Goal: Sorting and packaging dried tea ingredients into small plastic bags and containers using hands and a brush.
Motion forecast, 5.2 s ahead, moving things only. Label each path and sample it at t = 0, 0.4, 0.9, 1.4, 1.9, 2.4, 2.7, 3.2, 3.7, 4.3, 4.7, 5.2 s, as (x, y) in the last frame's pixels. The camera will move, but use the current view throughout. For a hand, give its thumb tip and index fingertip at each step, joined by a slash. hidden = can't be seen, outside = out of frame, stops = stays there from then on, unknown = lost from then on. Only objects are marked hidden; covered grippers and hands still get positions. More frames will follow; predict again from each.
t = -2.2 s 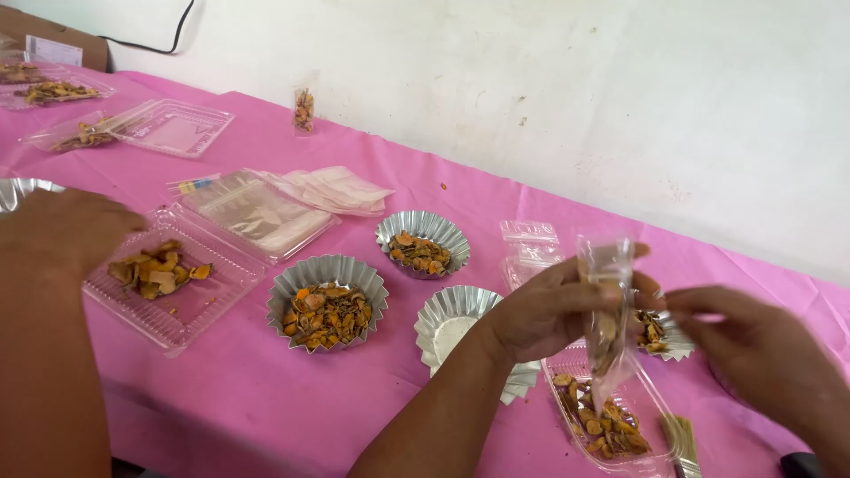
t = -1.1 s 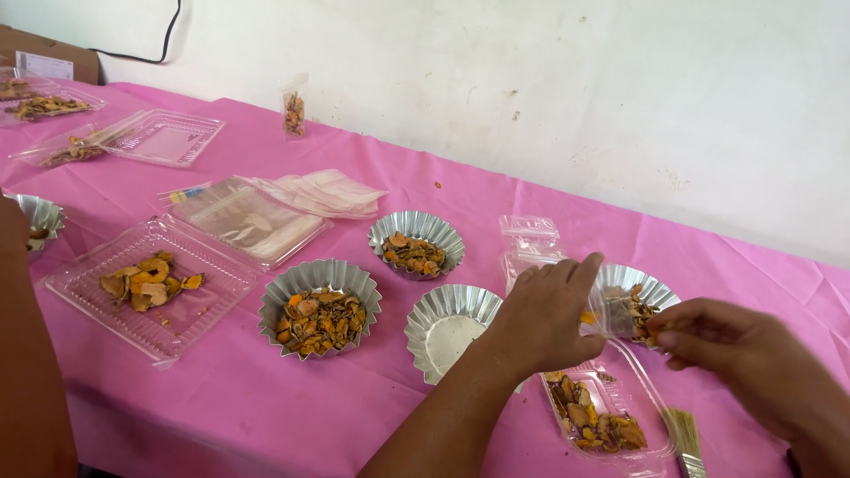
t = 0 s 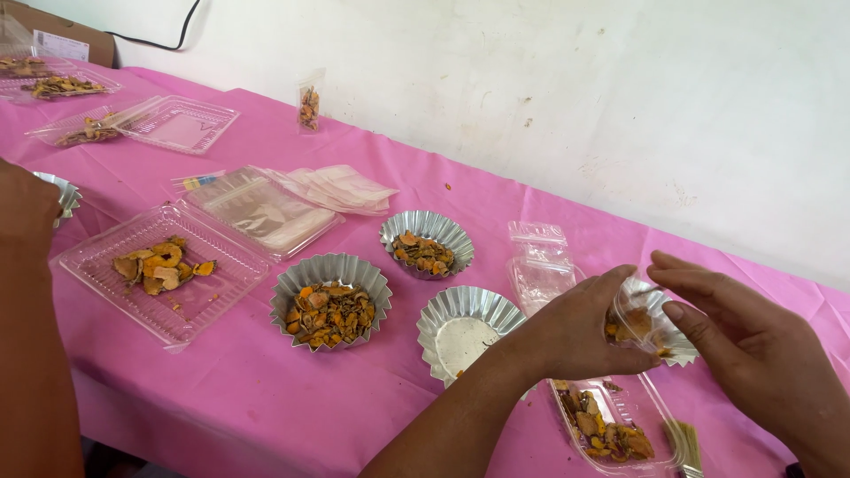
small clear zip bag of dried tea: (632, 320) (617, 294) (622, 307) (613, 314) (629, 327) (633, 322) (628, 318) (629, 337) (626, 329) (610, 299) (613, 306) (619, 313)
bunch of dried orange root slices: (583, 409) (583, 409) (579, 414) (613, 369) (663, 321) (639, 309) (620, 320) hidden hidden hidden hidden hidden
bunch of dried orange root slices: (620, 441) (620, 441) (620, 441) (620, 441) (620, 441) (620, 441) (620, 441) (620, 441) (620, 441) (584, 427) (590, 431) (606, 409)
left hand: (655, 364)/(633, 266) (652, 328)/(632, 249) (642, 339)/(627, 253) (612, 343)/(618, 260) (637, 366)/(634, 272) (647, 365)/(647, 274) (651, 366)/(638, 268) (649, 387)/(646, 293) (641, 367)/(631, 269) (638, 333)/(590, 233) (631, 338)/(609, 244) (631, 349)/(614, 253)
right hand: (671, 315)/(650, 272) (710, 298)/(691, 282) (574, 424)/(569, 428) (618, 386)/(600, 370) (610, 256)/(591, 209) (659, 301)/(652, 281) (692, 301)/(671, 281) (645, 380)/(612, 341) (673, 342)/(652, 304) (584, 420)/(563, 412) (627, 445)/(572, 406) (601, 422)/(587, 409)

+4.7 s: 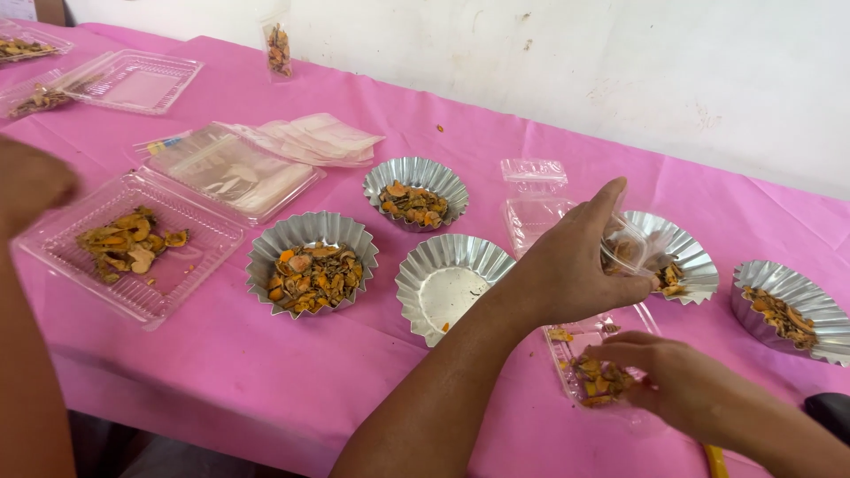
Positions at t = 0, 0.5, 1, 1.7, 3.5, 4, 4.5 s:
small clear zip bag of dried tea: (627, 251) (635, 258) (652, 270) (646, 259) (633, 244) (643, 257) (640, 260)
bunch of dried orange root slices: (602, 380) (619, 358) (707, 218) (665, 253) hidden hidden hidden
left hand: (648, 286)/(623, 179) (648, 299)/(629, 189) (671, 318)/(641, 201) (663, 307)/(635, 201) (661, 285)/(630, 174) (671, 301)/(643, 188) (657, 305)/(642, 195)
right hand: (641, 390)/(583, 354) (614, 369)/(599, 356) (687, 244)/(678, 206) (697, 233)/(679, 204) unknown

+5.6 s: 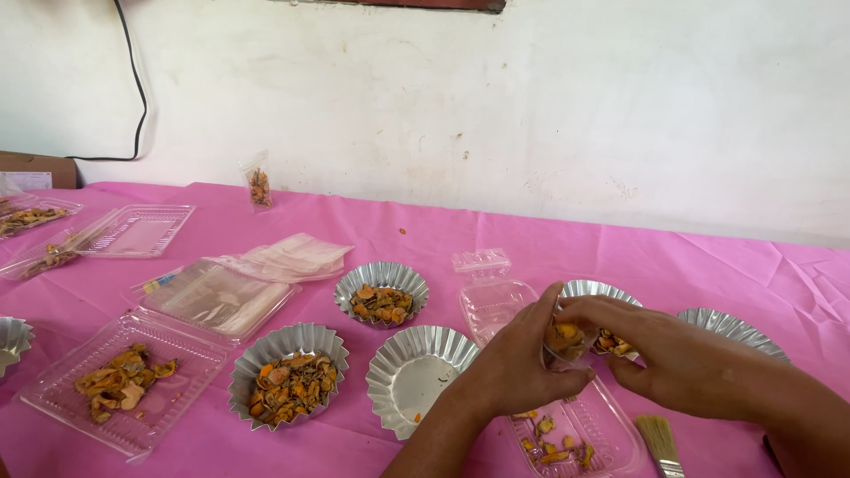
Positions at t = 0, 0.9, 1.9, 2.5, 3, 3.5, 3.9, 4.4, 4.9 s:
small clear zip bag of dried tea: (567, 340) (559, 339) (564, 341) (566, 346) (550, 327) (549, 325) (550, 323) (563, 329) (559, 332)
left hand: (588, 375)/(574, 285) (584, 368)/(548, 275) (585, 371)/(551, 271) (586, 379)/(542, 275) (579, 358)/(536, 274) (580, 361)/(544, 283) (580, 360)/(545, 277) (584, 378)/(555, 288) (584, 378)/(565, 293)
right hand: (606, 360)/(553, 317) (587, 362)/(542, 363) (587, 350)/(543, 345) (578, 357)/(545, 347) (602, 318)/(574, 275) (551, 456)/(522, 449) (566, 434)/(554, 434) (610, 312)/(591, 311) (577, 297)/(563, 296)

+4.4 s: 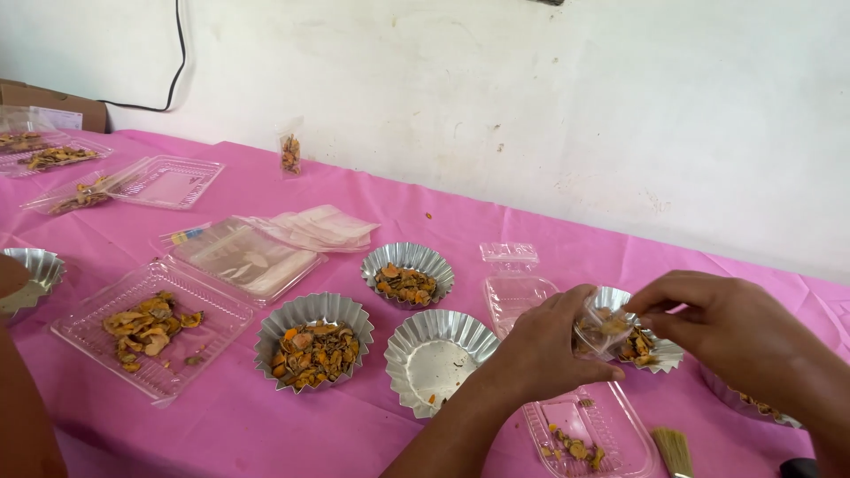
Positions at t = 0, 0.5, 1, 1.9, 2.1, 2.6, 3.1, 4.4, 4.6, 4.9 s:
small clear zip bag of dried tea: (602, 329) (600, 331) (601, 335) (603, 339) (601, 333) (585, 319) stops
left hand: (621, 380)/(594, 288) (626, 380)/(607, 294) (628, 379)/(600, 286) (624, 383)/(610, 298) (625, 368)/(621, 307) (612, 348)/(580, 270) (609, 352)/(579, 268) (620, 360)/(585, 274) stops
right hand: (650, 319)/(628, 316) (620, 299)/(604, 297) (631, 355)/(603, 334) (607, 347)/(611, 363) (623, 322)/(587, 325) (587, 459)/(554, 443) (620, 401)/(605, 393) (591, 409)/(588, 413) (584, 407)/(588, 417) (556, 447)/(543, 442)

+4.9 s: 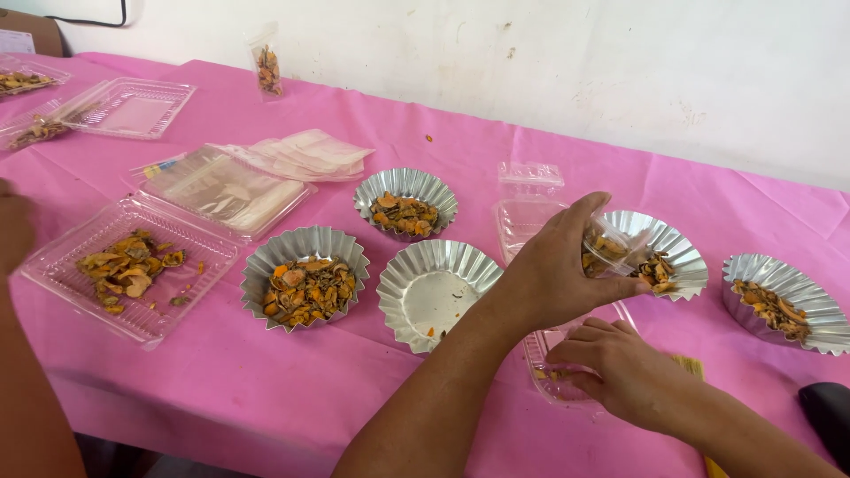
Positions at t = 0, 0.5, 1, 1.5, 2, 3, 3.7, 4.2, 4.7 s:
small clear zip bag of dried tea: (612, 248) (609, 250) (600, 241) (590, 236) (595, 239) (599, 255) (610, 279) (603, 295) (612, 269)
left hand: (645, 291)/(608, 198) (643, 292)/(605, 195) (636, 277)/(598, 186) (633, 268)/(582, 178) (632, 275)/(590, 181) (653, 291)/(603, 201) (608, 253)/(615, 243) (609, 275)/(620, 265) (606, 240)/(618, 232)
right hand: (562, 377)/(549, 371) (554, 376)/(553, 392) (561, 374)/(567, 380) (544, 381)/(546, 394) (622, 340)/(598, 337) (627, 263)/(609, 249) (636, 286)/(635, 250) (624, 305)/(594, 284) (652, 286)/(648, 263)

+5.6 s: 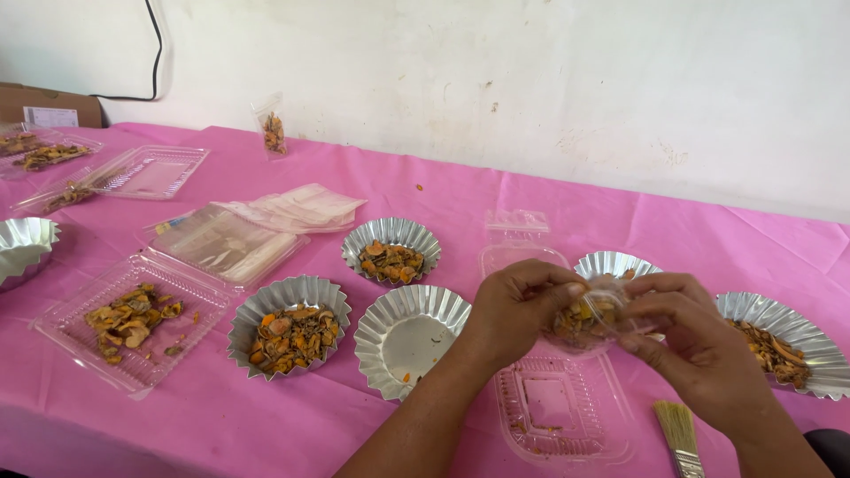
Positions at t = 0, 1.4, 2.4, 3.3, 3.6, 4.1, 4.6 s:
small clear zip bag of dried tea: (588, 316) (586, 315) (600, 313) (604, 310) (611, 317) (616, 327) (611, 324)
left hand: (579, 290)/(584, 286) (570, 286)/(578, 269) (617, 342)/(577, 255) (617, 365)/(570, 249) (626, 374)/(578, 258) (626, 368)/(588, 258) (622, 359)/(585, 256)
right hand: (628, 340)/(617, 314) (621, 335)/(611, 323) (621, 329)/(606, 311) (624, 341)/(612, 306) (626, 350)/(613, 319) (621, 352)/(600, 311) (625, 355)/(611, 316)

